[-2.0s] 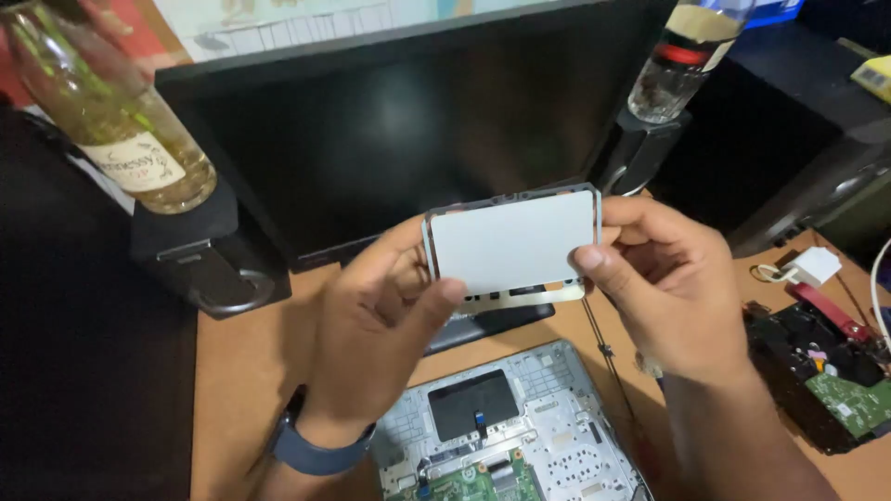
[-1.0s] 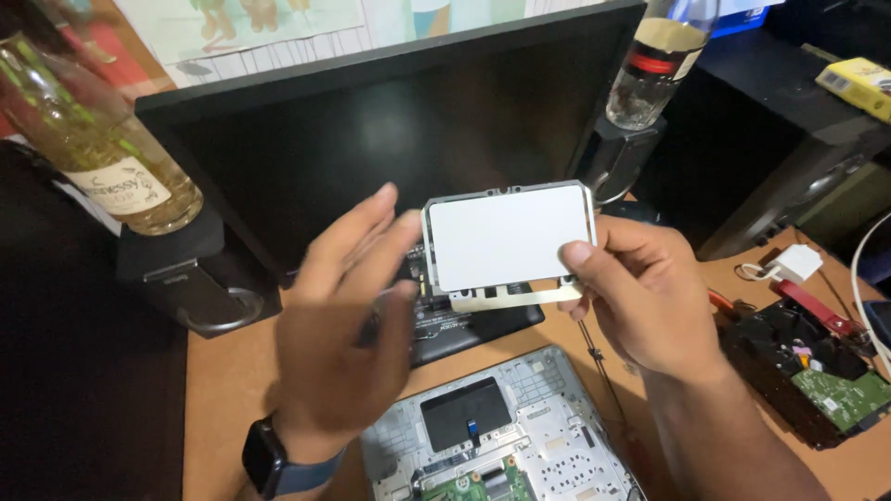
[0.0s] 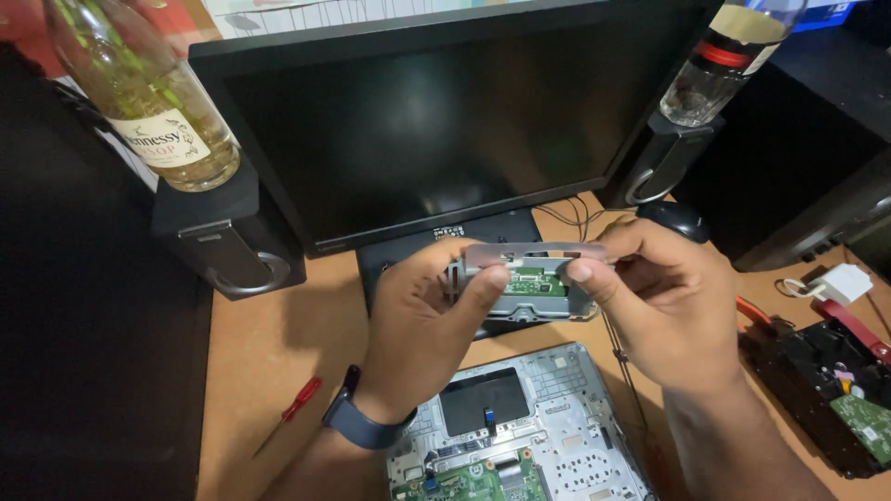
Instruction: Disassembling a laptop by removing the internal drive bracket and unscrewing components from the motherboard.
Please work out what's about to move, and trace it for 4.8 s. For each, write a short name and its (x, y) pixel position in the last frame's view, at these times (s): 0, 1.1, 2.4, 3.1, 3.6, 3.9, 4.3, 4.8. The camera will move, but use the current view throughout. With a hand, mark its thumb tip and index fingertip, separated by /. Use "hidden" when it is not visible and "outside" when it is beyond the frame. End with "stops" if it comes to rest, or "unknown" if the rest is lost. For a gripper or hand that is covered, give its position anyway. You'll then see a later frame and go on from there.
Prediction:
silver laptop touchpad with metal bracket: (529, 281) (539, 267) (531, 278) (538, 288) (529, 298) (533, 306) (546, 314) (536, 270)
left hand: (500, 267)/(512, 270) (492, 262)/(499, 241) (482, 261)/(509, 261) (508, 281)/(521, 282) (521, 306)/(539, 274) (526, 309)/(543, 283) (531, 316)/(559, 308) (480, 254)/(506, 243)
right hand: (573, 263)/(581, 265) (586, 253)/(576, 237) (596, 251)/(578, 248) (552, 279)/(569, 250) (554, 321)/(554, 314) (545, 306)/(558, 299) (548, 305)/(567, 300) (605, 294)/(675, 184)

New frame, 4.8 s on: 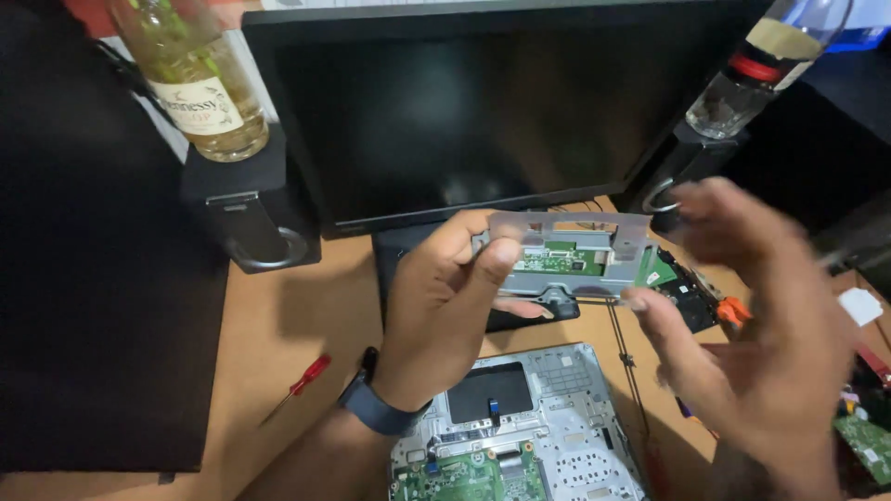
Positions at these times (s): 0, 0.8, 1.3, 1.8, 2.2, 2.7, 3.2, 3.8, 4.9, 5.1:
silver laptop touchpad with metal bracket: (564, 260) (589, 355) (563, 380) (533, 424) (526, 418) (610, 498) (635, 488) (641, 475) outside (655, 491)
left hand: (512, 239)/(535, 233) (551, 344)/(556, 331) (515, 394)/(524, 344) (491, 422)/(485, 417) (485, 445)/(485, 432) outside outside/(589, 471) (561, 486)/(570, 499) outside/(637, 482) outside/(645, 479)
right hand: (629, 290)/(710, 185) (682, 350)/(655, 310) (630, 338)/(630, 336) (584, 372)/(592, 380) (591, 360)/(582, 346) (696, 409)/(690, 400) (738, 437)/(711, 477) (791, 438)/(736, 469) (751, 491)/(682, 445) (752, 454)/(704, 443)

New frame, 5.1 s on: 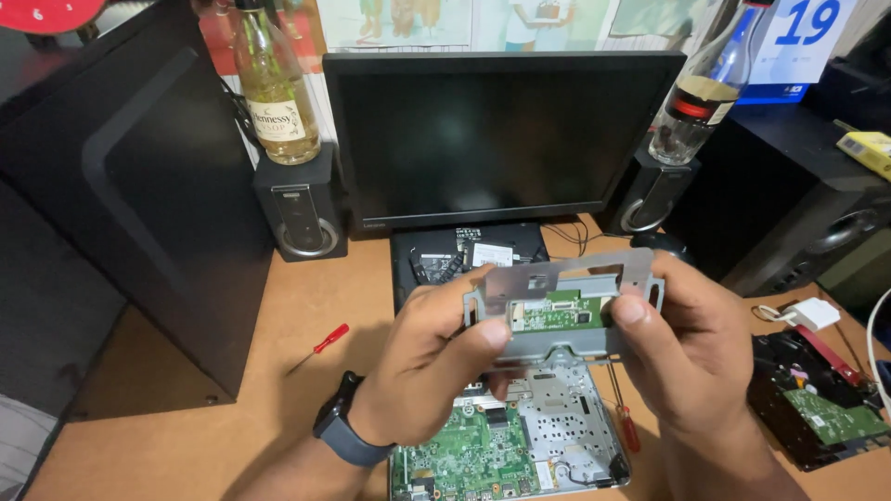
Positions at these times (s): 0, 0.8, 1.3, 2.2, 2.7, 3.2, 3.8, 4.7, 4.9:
silver laptop touchpad with metal bracket: (562, 312) (554, 307) (551, 290) (528, 285) (514, 264) (517, 274) stops
left hand: (506, 318)/(554, 298) (500, 297)/(502, 290) (491, 290)/(475, 274) (428, 275)/(473, 222) (456, 252)/(466, 230) (455, 252)/(477, 238) (463, 252)/(482, 244) (466, 255)/(480, 237) (460, 253)/(473, 238)
right hand: (628, 294)/(608, 307) (634, 273)/(622, 281) (640, 278)/(634, 262) (606, 323)/(606, 311) (596, 244)/(596, 235) (585, 246)/(597, 251) (589, 245)/(603, 253) (593, 241)/(607, 243) (591, 244)/(602, 241)

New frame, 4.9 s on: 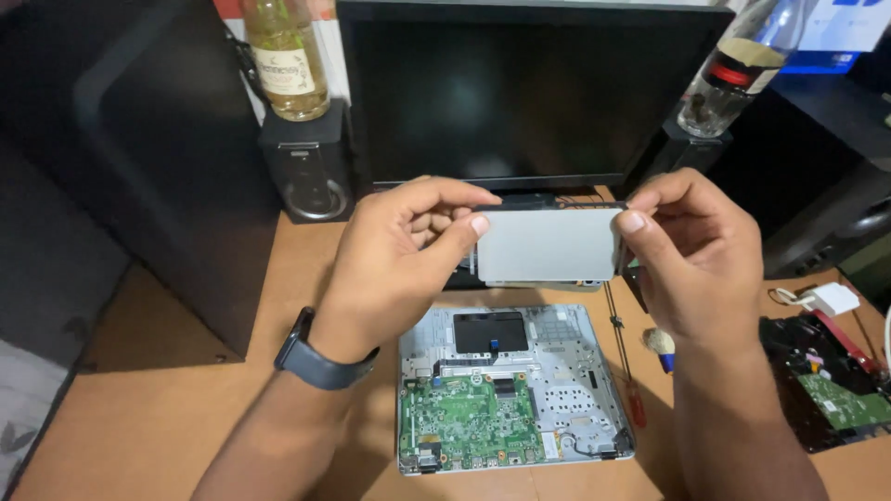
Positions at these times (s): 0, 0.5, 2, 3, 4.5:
silver laptop touchpad with metal bracket: (546, 246) (553, 256) (555, 251) (559, 228) (568, 243)
left hand: (484, 219)/(498, 203) (486, 228)/(491, 221) (484, 231)/(492, 233) (501, 250)/(493, 243) (498, 256)/(500, 276)
right hand: (622, 215)/(634, 212) (632, 216)/(636, 221) (635, 221)/(638, 220) (621, 232)/(647, 231) (634, 261)/(672, 270)

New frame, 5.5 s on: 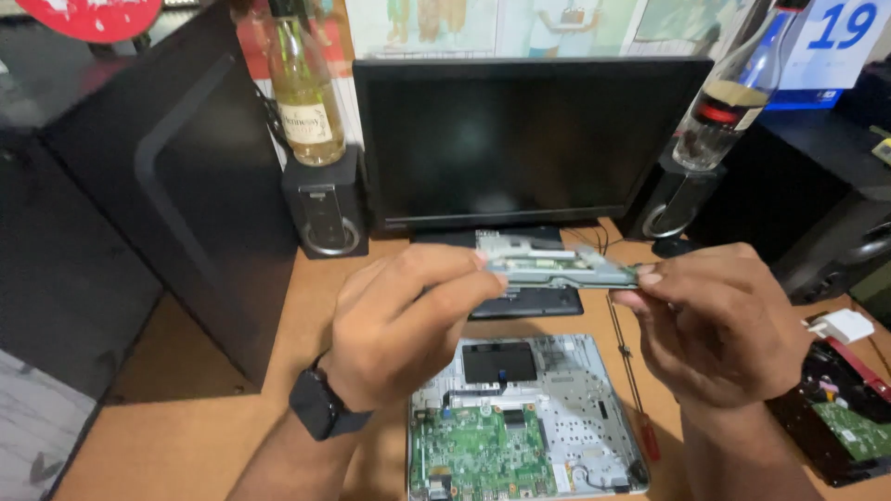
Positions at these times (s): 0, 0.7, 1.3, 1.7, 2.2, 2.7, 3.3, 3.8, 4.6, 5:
silver laptop touchpad with metal bracket: (560, 269) (548, 255) (547, 281) (503, 379) (516, 397) (519, 412) (516, 416) (503, 416) (516, 423) (519, 425)
left hand: (472, 264)/(496, 287) (510, 289)/(503, 233) (534, 278)/(530, 267) (494, 380)/(493, 377) (502, 407)/(509, 396) (498, 424)/(508, 415) (499, 427)/(507, 417) (496, 426)/(506, 413) (498, 435)/(508, 427) (496, 439)/(515, 438)
right hand: (622, 294)/(652, 283) (610, 255)/(650, 249) (552, 269)/(574, 259) (514, 393)/(516, 376) (528, 411)/(536, 395) (531, 414)/(537, 409) (527, 423)/(537, 416) (498, 438)/(507, 413) (530, 437)/(542, 430) (540, 441)/(551, 439)

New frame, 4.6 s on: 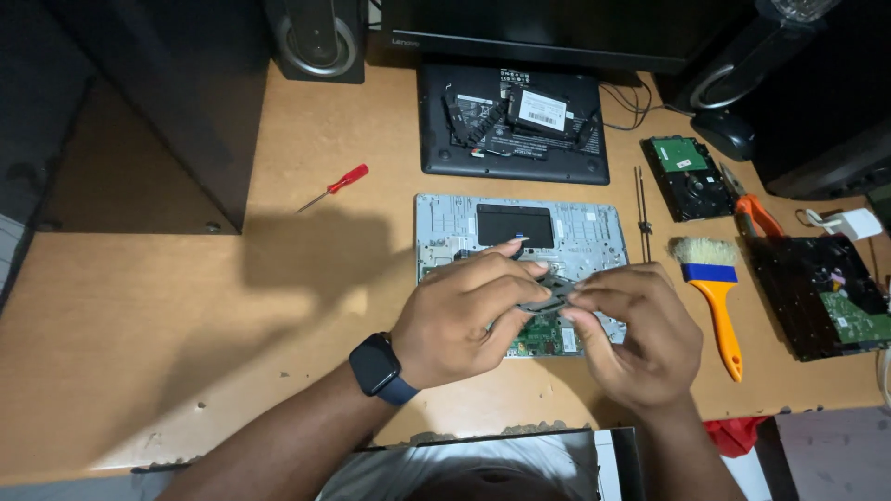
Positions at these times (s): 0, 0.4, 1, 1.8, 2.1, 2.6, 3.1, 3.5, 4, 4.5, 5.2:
silver laptop touchpad with metal bracket: (551, 292) (552, 294) (555, 298) (558, 298) (557, 295) (560, 296) (561, 297) (561, 296) (555, 296) (556, 311) (558, 307)
left hand: (528, 303)/(543, 296) (526, 307)/(549, 308) (528, 311)/(552, 313) (537, 317)/(554, 315) (526, 311)/(548, 311) (522, 309)/(548, 311) (523, 306)/(544, 304) (532, 297)/(540, 296) (538, 295)/(542, 294) (552, 313)/(554, 300) (547, 320)/(555, 314)
right hand: (564, 308)/(580, 302) (573, 312)/(585, 311) (580, 315)/(588, 315) (582, 315)/(594, 308) (581, 307)/(598, 310) (595, 309)/(604, 310) (590, 312)/(626, 293) (597, 312)/(621, 294) (610, 307)/(630, 308) (568, 328)/(580, 310) (567, 322)/(581, 314)

